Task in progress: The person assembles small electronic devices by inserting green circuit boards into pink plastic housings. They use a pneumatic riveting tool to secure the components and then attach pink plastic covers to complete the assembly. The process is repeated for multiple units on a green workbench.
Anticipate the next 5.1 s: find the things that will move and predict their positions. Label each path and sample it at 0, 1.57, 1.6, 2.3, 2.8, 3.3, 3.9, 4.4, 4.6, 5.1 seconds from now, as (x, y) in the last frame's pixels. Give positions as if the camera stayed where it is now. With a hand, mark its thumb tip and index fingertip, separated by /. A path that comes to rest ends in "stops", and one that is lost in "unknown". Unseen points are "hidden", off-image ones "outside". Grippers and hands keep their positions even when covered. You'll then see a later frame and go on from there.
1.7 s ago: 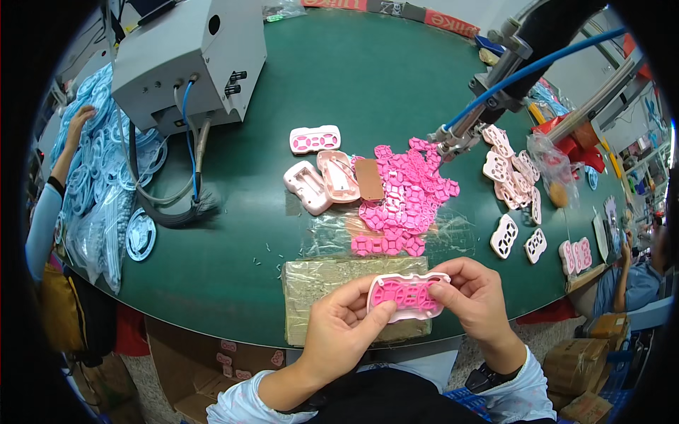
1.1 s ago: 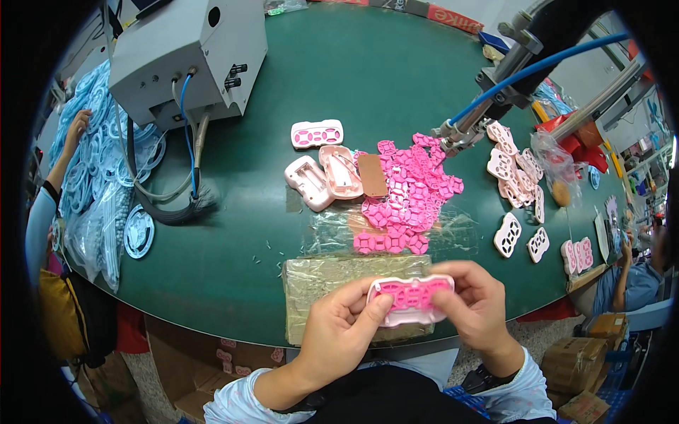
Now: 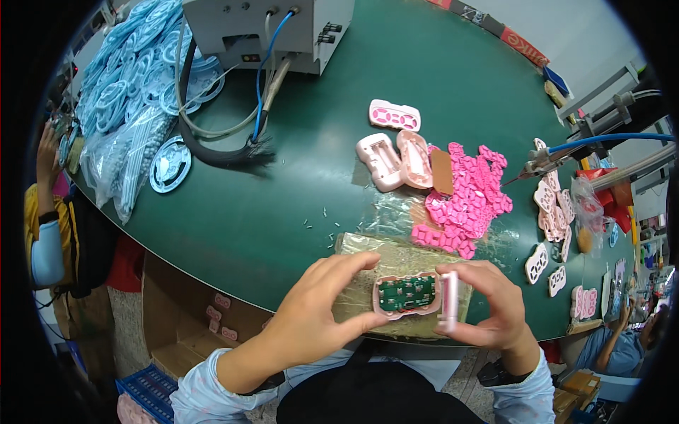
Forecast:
pale pink front cover with button holes: (450, 302) (453, 272) (455, 270) (488, 266) (464, 268) (448, 301) (438, 280) (450, 279) (451, 283) (460, 285)
bright pink button pad: hidden (410, 285) (410, 285) (473, 279) (454, 302) (426, 305) (424, 300) (448, 288) (448, 292) (457, 294)
left hand: (377, 319)/(374, 255) (390, 308)/(399, 279) (389, 307)/(399, 280) (446, 307)/(453, 271) (417, 301)/(422, 305) (427, 277)/(415, 267) (409, 269)/(423, 258) (424, 288)/(437, 263) (428, 297)/(434, 266) (434, 284)/(441, 269)
right hand: (436, 332)/(449, 275) (454, 303)/(456, 265) (454, 302)/(457, 264) (483, 307)/(473, 225) (474, 258)/(458, 236) (427, 323)/(421, 280) (433, 311)/(445, 287) (451, 298)/(463, 277) (456, 293)/(467, 263) (453, 331)/(480, 254)

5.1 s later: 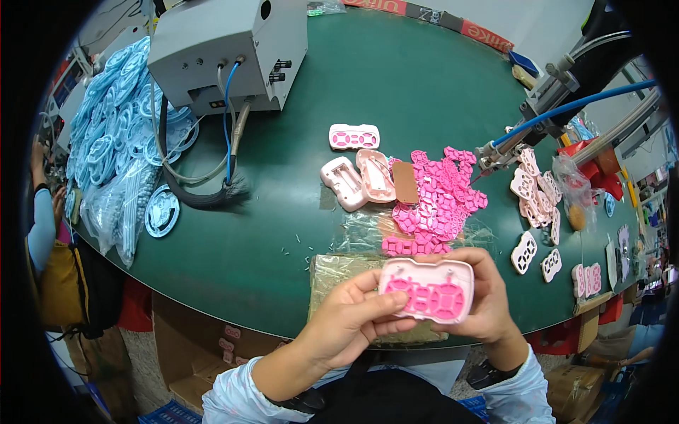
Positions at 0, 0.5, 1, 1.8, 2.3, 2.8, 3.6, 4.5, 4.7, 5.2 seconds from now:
pale pink front cover with button holes: (426, 289) (457, 281) (424, 305) (403, 311) (401, 313) (439, 280) (412, 295) (411, 305) (411, 308) (400, 312)
bright pink button pad: (424, 299) (455, 290) (418, 306) (407, 310) (405, 312) (433, 289) (413, 296) (411, 300) (411, 303) (401, 315)
pale pink housing with green circuit board: hidden (382, 302) (387, 308) (383, 316) (381, 316) (374, 291) (386, 286) (380, 308) (387, 315) (391, 302)
left hand: (398, 293)/(408, 277) (377, 333)/(360, 273) (402, 344)/(388, 276) (402, 354)/(389, 282) (401, 354)/(387, 281) (385, 332)/(359, 271) (392, 303)/(392, 298) (392, 344)/(383, 276) (395, 350)/(390, 278) (380, 331)/(378, 288)
right hand: (427, 334)/(442, 257) (445, 313)/(452, 251) (421, 331)/(419, 277) (411, 334)/(403, 285) (409, 336)/(401, 285) (430, 316)/(443, 243) (419, 323)/(429, 282) (425, 321)/(410, 297) (425, 326)/(409, 305) (410, 333)/(407, 283)

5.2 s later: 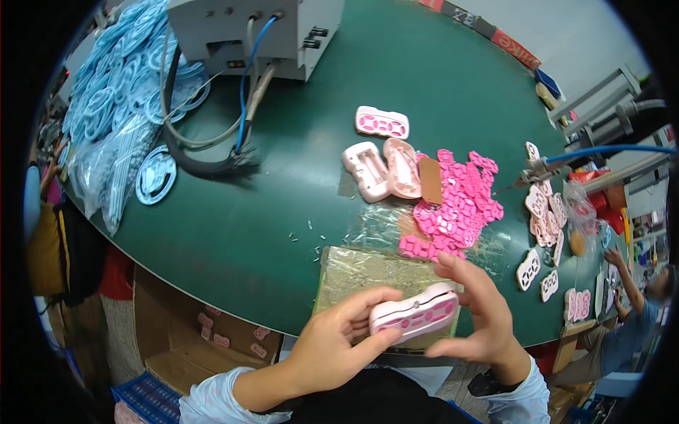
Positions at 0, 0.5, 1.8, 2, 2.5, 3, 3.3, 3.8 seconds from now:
pale pink front cover with button holes: (418, 317) (418, 335) (451, 322) (421, 307) (420, 320) (419, 315) (407, 326) (413, 313)
bright pink button pad: (419, 320) hidden hidden (422, 300) (420, 312) (420, 308) hidden hidden
pale pink housing with green circuit board: (410, 305) (417, 326) (449, 314) (419, 326) (419, 330) (417, 325) (409, 307) (415, 323)
left hand: (396, 335)/(396, 289) (394, 350)/(404, 312) (437, 335)/(440, 295) (407, 296)/(410, 272) (398, 301)/(417, 319) (398, 337)/(413, 306) (403, 321)/(404, 299) (396, 331)/(408, 308)
right hand: (427, 340)/(433, 288) (450, 333)/(439, 309) (439, 334)/(455, 304) (432, 341)/(455, 276) (429, 338)/(438, 309) (416, 333)/(429, 306) (421, 318)/(420, 294) (409, 330)/(418, 307)

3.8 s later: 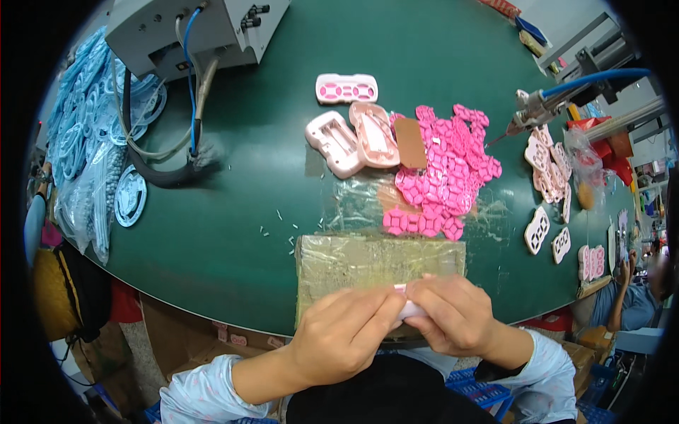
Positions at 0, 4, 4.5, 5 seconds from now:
pale pink housing with green circuit board: (410, 311) (398, 268) (392, 271) (393, 281)
pneumatic driver with blue hose: (594, 76) (440, 410) (422, 372) (629, 223)
left hand: (391, 321)/(398, 296) (438, 320)/(441, 275) (439, 320)/(436, 278) (379, 314)/(394, 270)

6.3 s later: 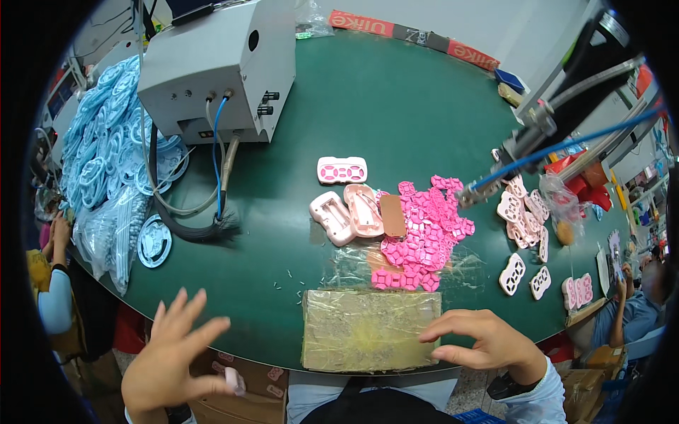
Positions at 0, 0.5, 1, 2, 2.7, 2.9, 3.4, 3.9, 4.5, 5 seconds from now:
pale pink housing with wires: (363, 210) (363, 212) (400, 328) (408, 331) (379, 307) (367, 321) (396, 342) (379, 356) (376, 336) (381, 335)
green circuit board with brown back: (393, 215) (393, 215) (428, 314) hidden (395, 346) (432, 334) (401, 319) (389, 320) (388, 333) (408, 327)
left hand: (233, 390)/(222, 328) (365, 247)/(360, 173) (394, 357)/(399, 301) (395, 348)/(391, 325) (371, 328)/(368, 298) (355, 325)/(358, 299) (401, 349)/(395, 319) (367, 341)/(362, 312) (362, 346)/(370, 330) (372, 358)/(374, 341)
right hand: (433, 359)/(422, 338) (431, 361)/(421, 346) (410, 329)/(406, 284) (409, 336)/(393, 313) (402, 359)/(395, 317) (448, 337)/(448, 323) (407, 327)/(406, 324) (401, 361)/(392, 346) (401, 356)/(407, 342) (414, 336)/(418, 327)

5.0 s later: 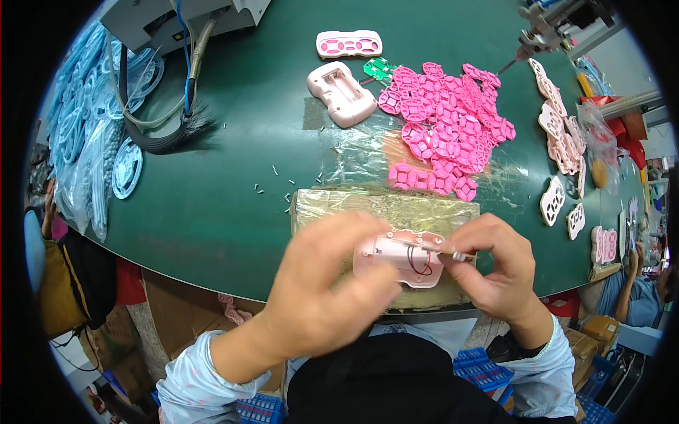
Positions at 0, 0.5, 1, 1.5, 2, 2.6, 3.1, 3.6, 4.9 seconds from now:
pale pink housing with wires: (400, 260) (398, 261) (408, 253) (409, 256) (413, 260) (412, 274) stops
green circuit board with brown back: (432, 249) (434, 243) (414, 262) (413, 276) (409, 290) (420, 274) (407, 275) (411, 275) (413, 273)
left hand: (386, 292)/(391, 269) (394, 300)/(404, 281) (386, 268)/(393, 252) (380, 261)/(387, 247) (370, 278)/(386, 266) (389, 318)/(408, 259) (390, 311)/(407, 285) (387, 315)/(405, 290) (386, 315)/(410, 298)
right hand: (443, 263)/(451, 250) (439, 265)/(449, 250) (437, 280)/(434, 263) (436, 283)/(426, 275) (439, 296)/(439, 280) (441, 285)/(437, 261) (437, 285)/(432, 255) (442, 292)/(442, 274) (430, 317)/(425, 296)

